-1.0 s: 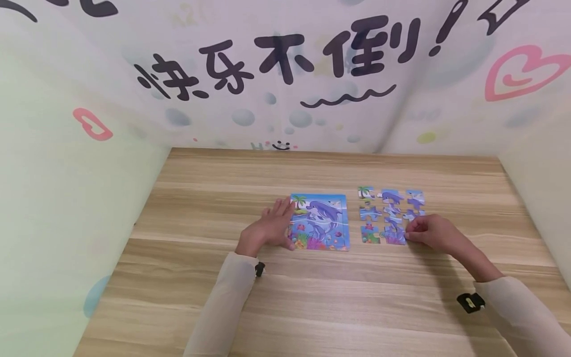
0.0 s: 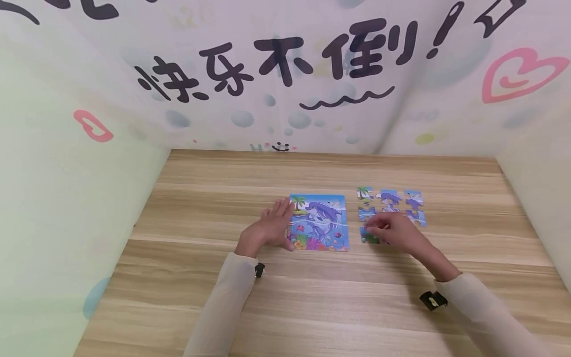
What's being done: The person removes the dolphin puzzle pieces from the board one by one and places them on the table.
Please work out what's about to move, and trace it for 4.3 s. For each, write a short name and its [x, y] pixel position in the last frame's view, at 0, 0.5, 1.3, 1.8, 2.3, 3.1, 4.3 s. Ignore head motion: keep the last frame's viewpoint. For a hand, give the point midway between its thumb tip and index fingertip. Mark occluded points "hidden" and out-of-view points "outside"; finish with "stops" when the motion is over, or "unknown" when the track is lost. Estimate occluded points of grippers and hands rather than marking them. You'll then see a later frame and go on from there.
blue corner jigsaw piece: [366, 231] [342, 234] [337, 238] [335, 238] [335, 240] [343, 236] [390, 233]
right hand: [365, 228] [343, 230] [338, 234] [338, 235] [339, 237] [350, 231] [394, 231]

